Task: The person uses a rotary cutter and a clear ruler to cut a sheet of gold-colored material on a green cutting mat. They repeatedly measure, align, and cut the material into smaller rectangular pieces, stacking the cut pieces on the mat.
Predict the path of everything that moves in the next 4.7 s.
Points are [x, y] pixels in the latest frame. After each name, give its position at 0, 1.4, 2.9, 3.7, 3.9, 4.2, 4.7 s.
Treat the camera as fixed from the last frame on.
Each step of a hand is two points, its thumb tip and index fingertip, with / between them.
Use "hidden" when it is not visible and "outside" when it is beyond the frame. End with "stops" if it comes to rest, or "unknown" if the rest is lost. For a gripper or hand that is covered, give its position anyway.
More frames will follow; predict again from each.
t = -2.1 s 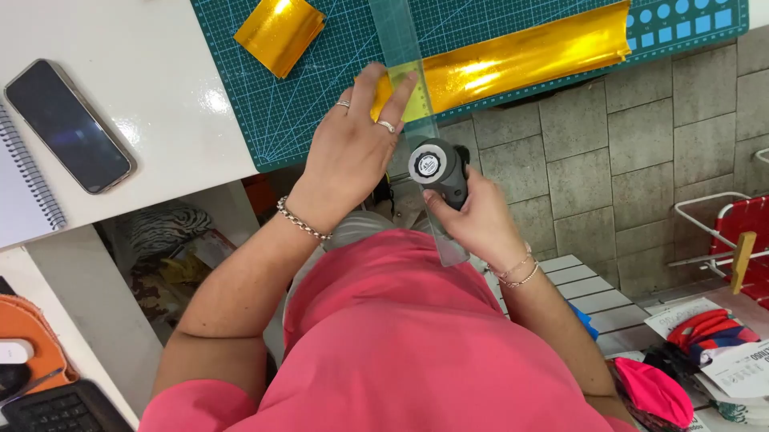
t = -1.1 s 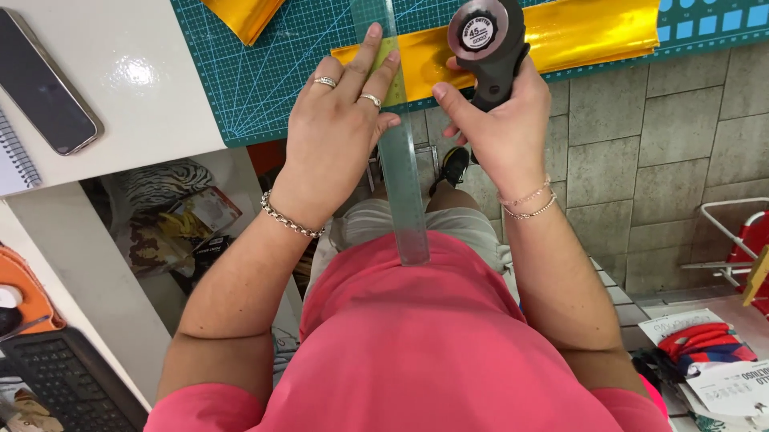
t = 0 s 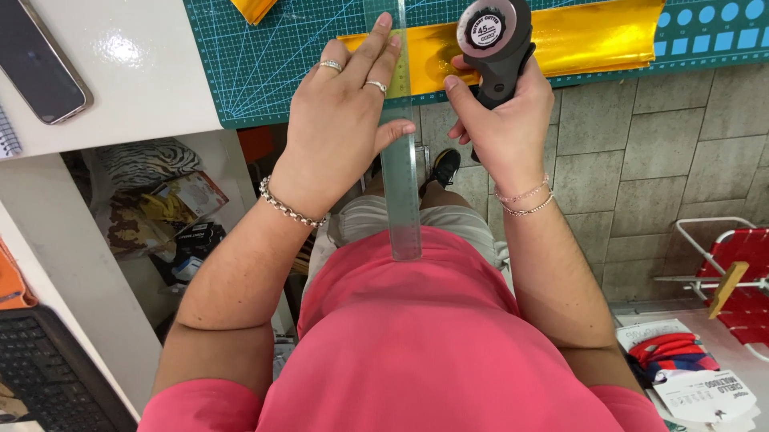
black rotary cutter: [497, 50] [492, 65] [449, 127] [428, 104] [427, 98] [426, 91] [422, 50]
clear green-tinted ruler: [396, 118] [390, 126] [391, 134] [390, 130] [388, 131] [387, 127] [381, 133]
left hand: [408, 130]/[393, 35] [406, 122]/[390, 29] [408, 127]/[386, 52] [411, 124]/[383, 61] [415, 121]/[382, 68] [417, 126]/[388, 37] [410, 122]/[387, 56]
right hand: [450, 77]/[469, 64] [448, 76]/[468, 79] [435, 160]/[453, 145] [421, 133]/[448, 137] [421, 129]/[449, 134] [425, 126]/[449, 130] [422, 89]/[444, 82]

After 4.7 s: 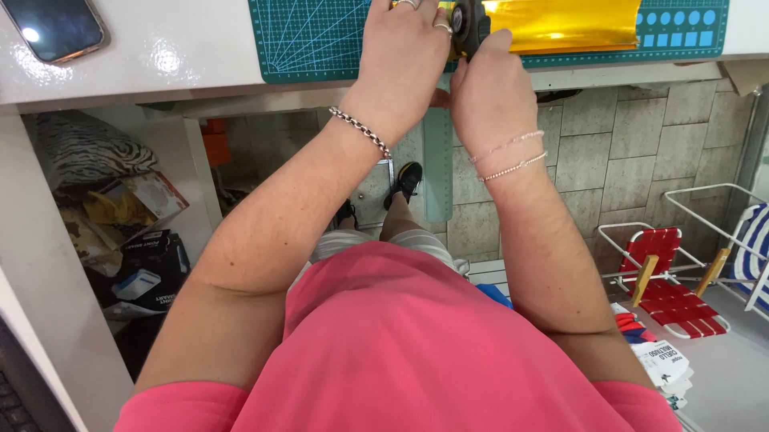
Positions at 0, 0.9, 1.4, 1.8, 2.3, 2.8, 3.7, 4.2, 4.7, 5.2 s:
black rotary cutter: [470, 26] [488, 93] [466, 109] [646, 54] [732, 16] [739, 1] [580, 20] [507, 26] [502, 29] [512, 31]
clear green-tinted ruler: [440, 94] [441, 91] [460, 44] outside outside outside [693, 12] stops
long gold foil strip: [526, 25] [548, 25] [548, 25] [548, 25] [548, 25] [545, 28] [503, 33] [502, 37] stops
small gold foil piece: hidden [435, 31] [438, 35] [437, 33] outside outside stops
left hand: [447, 95]/[436, 31] [432, 67]/[437, 11] [421, 43]/[420, 6] [421, 32]/[423, 30] outside [487, 62]/outside [438, 66]/outside [417, 78]/outside [417, 66]/outside [415, 65]/outside
right hand: [465, 63]/[487, 56] [445, 129]/[470, 125] [451, 136]/[465, 133] [600, 64]/[615, 36] [678, 40]/[706, 35] [684, 21]/[711, 34] [561, 32]/[593, 15] [491, 65]/[512, 24] [485, 66]/[510, 25] [493, 70]/[522, 29]

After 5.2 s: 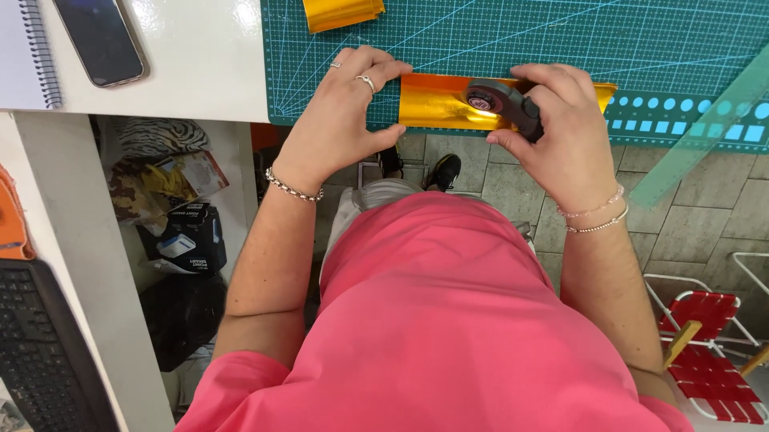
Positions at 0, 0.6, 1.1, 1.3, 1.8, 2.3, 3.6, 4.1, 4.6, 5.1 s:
black rotary cutter: [507, 106] [508, 106] [504, 105] [498, 106] [496, 103] [496, 96] [503, 101] [496, 89] [571, 92] [731, 141]
left hand: [402, 126]/[411, 68] [401, 117]/[411, 63] [395, 116]/[407, 64] [393, 116]/[403, 63] [389, 123]/[400, 63] [394, 121]/[399, 61] [389, 118]/[411, 68] [395, 96]/[416, 84] [438, 157]/[445, 117] [441, 121]/[443, 117]
right hand: [484, 140]/[517, 106] [487, 136]/[517, 109] [483, 133]/[513, 103] [480, 133]/[508, 104] [477, 132]/[506, 103] [471, 125]/[507, 92] [473, 120]/[513, 104] [474, 123]/[507, 101] [551, 119]/[587, 77] [658, 149]/[709, 155]

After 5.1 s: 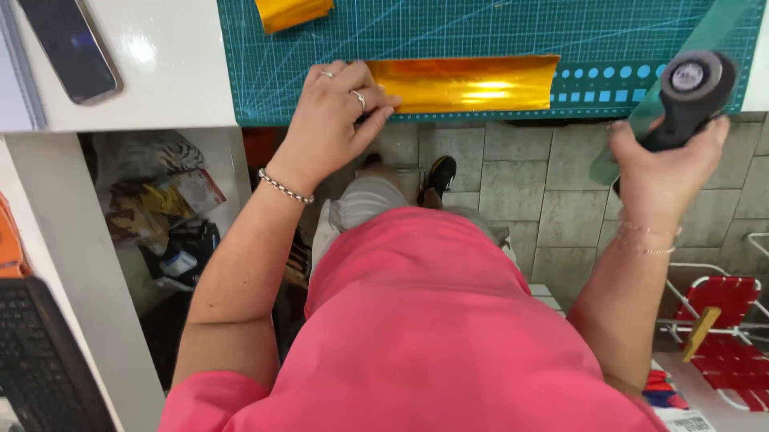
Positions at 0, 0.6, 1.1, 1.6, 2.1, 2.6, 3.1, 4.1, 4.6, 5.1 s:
black rotary cutter: [691, 102] [382, 202] [374, 206] [370, 202] [369, 203] [373, 202] [375, 201] [428, 136] [418, 130] [425, 121]
clear green-tinted ruler: [673, 79] [408, 96] [387, 100] [391, 106] [390, 106] [391, 107] [392, 108] [391, 124] [389, 122] [388, 116]
long gold foil strip: [454, 85] [458, 86] [464, 83] [469, 83] [471, 82] [470, 82] [471, 83] [473, 80] stops
left hand: [392, 106]/[394, 103] [384, 111]/[377, 68] [392, 109]/[392, 69] [405, 129]/[404, 65] [406, 126]/[399, 72] [406, 140]/[396, 74] [406, 140]/[397, 75] [402, 137]/[389, 68] [399, 136]/[388, 66] [399, 135]/[385, 63]
right hand: [621, 118]/[671, 118] [383, 222]/[397, 219] [380, 229]/[394, 220] [375, 226]/[390, 217] [376, 226]/[392, 218] [378, 221]/[395, 218] [379, 220]/[393, 217] [417, 160]/[437, 142] [408, 154]/[429, 136] [418, 146]/[442, 154]

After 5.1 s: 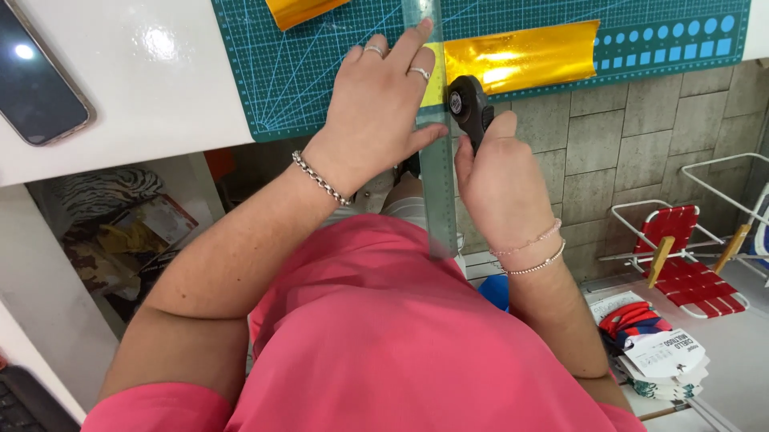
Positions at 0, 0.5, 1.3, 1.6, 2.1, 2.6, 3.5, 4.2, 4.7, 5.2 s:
black rotary cutter: [470, 110] [465, 73] [470, 111] [499, 131] [476, 145] [616, 158] [667, 22] outside [613, 13] [572, 11]
clear green-tinted ruler: [433, 110] [431, 115] [431, 114] [432, 114] [433, 82] [582, 74] [665, 28] stops
long gold foil strip: [505, 62] [503, 64] [524, 61] [524, 61] [524, 61] [524, 61] [500, 62] [476, 66] [464, 64] [442, 76]
small gold foil piece: hidden hidden [429, 76] [425, 78] [416, 77] outside outside stops
left hand: [439, 130]/[426, 52] [436, 133]/[422, 55] [440, 128]/[426, 55] [441, 132]/[428, 57] [403, 84]/[387, 57] outside [471, 107]/[487, 32] [441, 66]/[444, 41] [416, 75]/[426, 70] [394, 85]/[389, 80]
right hand: [463, 139]/[492, 143] [459, 108]/[487, 98] [462, 146]/[490, 144] [461, 162]/[498, 159] [446, 172]/[469, 166] [555, 161]/[582, 161] [614, 62]/[650, 41] [572, 37]/[593, 25] [554, 54]/[585, 46] [523, 56]/[550, 45]

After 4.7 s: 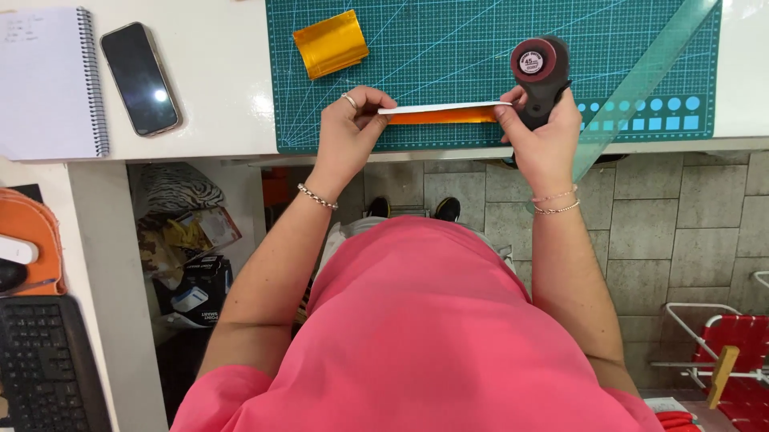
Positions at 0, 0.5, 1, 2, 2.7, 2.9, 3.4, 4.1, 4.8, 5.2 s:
black rotary cutter: [541, 79] [513, 78] [515, 74] [530, 77] [524, 80] [522, 79] [516, 77] [482, 95] [474, 100] [473, 90]
long gold foil strip: [442, 114] [426, 122] [431, 120] [442, 118] [438, 119] [438, 118] [440, 115] [436, 115] stops
left hand: [389, 112]/[393, 107] [373, 117]/[368, 113] [372, 128]/[371, 111] [380, 126]/[381, 113] [381, 126]/[385, 112] [381, 129]/[380, 97] [396, 134]/[397, 125] [402, 143]/[401, 123] [401, 140]/[399, 117] [397, 148]/[400, 127]
right hand: [500, 107]/[521, 102] [480, 108]/[498, 101] [480, 106]/[500, 97] [489, 103]/[513, 95] [488, 107]/[509, 97] [489, 108]/[508, 98] [489, 106]/[505, 98] [453, 129]/[483, 82] [456, 132]/[473, 93] [456, 134]/[483, 110]

